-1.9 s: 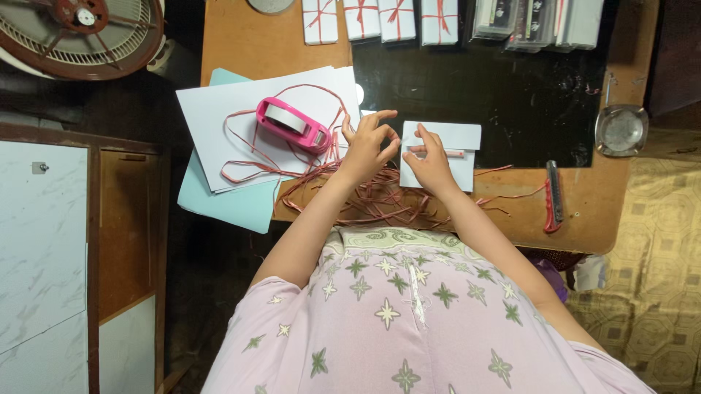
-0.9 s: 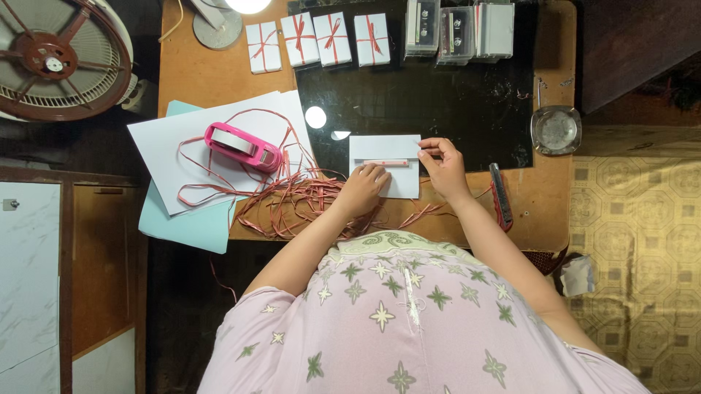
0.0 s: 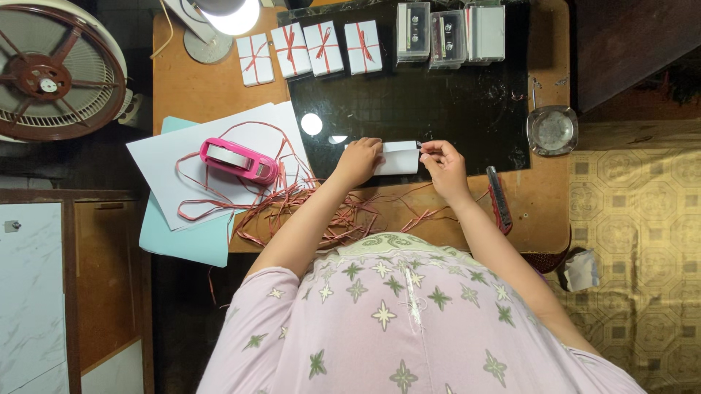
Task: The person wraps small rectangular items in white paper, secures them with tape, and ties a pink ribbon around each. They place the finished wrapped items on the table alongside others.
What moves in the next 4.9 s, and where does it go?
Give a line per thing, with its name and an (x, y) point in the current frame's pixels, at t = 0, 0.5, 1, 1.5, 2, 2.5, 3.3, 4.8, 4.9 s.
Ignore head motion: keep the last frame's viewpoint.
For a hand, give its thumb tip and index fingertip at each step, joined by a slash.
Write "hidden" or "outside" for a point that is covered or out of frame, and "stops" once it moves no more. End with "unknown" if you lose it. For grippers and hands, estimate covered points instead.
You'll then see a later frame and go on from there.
left hand: (383, 160)/(380, 149) (384, 159)/(379, 153) (347, 137)/(344, 136) (352, 164)/(348, 168) (352, 163)/(349, 159) (389, 201)/(389, 170) (396, 200)/(391, 170) (380, 184)/(391, 148) (385, 181)/(386, 143)
right hand: (423, 156)/(423, 148) (416, 161)/(416, 149) (394, 167)/(396, 142) (397, 162)/(399, 138) (398, 161)/(399, 137) (404, 159)/(400, 143) (407, 156)/(396, 152) (429, 148)/(425, 143) (430, 159)/(430, 151)

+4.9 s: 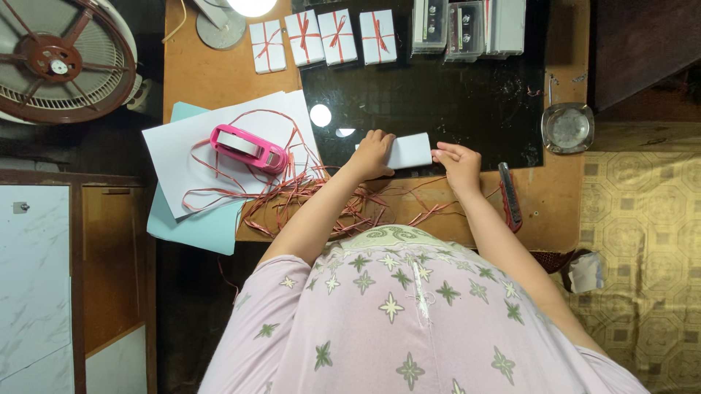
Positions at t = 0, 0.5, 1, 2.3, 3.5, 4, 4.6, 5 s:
cassette in white wrapping paper: (396, 152) (411, 145) (408, 149) (409, 156) (404, 171) (395, 160) (381, 159) (375, 157)
left hand: (391, 174)/(393, 136) (421, 161)/(393, 133) (389, 129)/(386, 113) (395, 141)/(391, 123) (401, 161)/(402, 143) (395, 156)/(387, 130) (390, 162)/(400, 139) (396, 163)/(408, 133)
right hand: (437, 152)/(438, 144) (422, 145)/(439, 121) (422, 148)/(432, 116) (423, 155)/(429, 129) (424, 141)/(422, 144) (411, 155)/(412, 146) (411, 151)/(419, 147) (412, 157)/(415, 153)

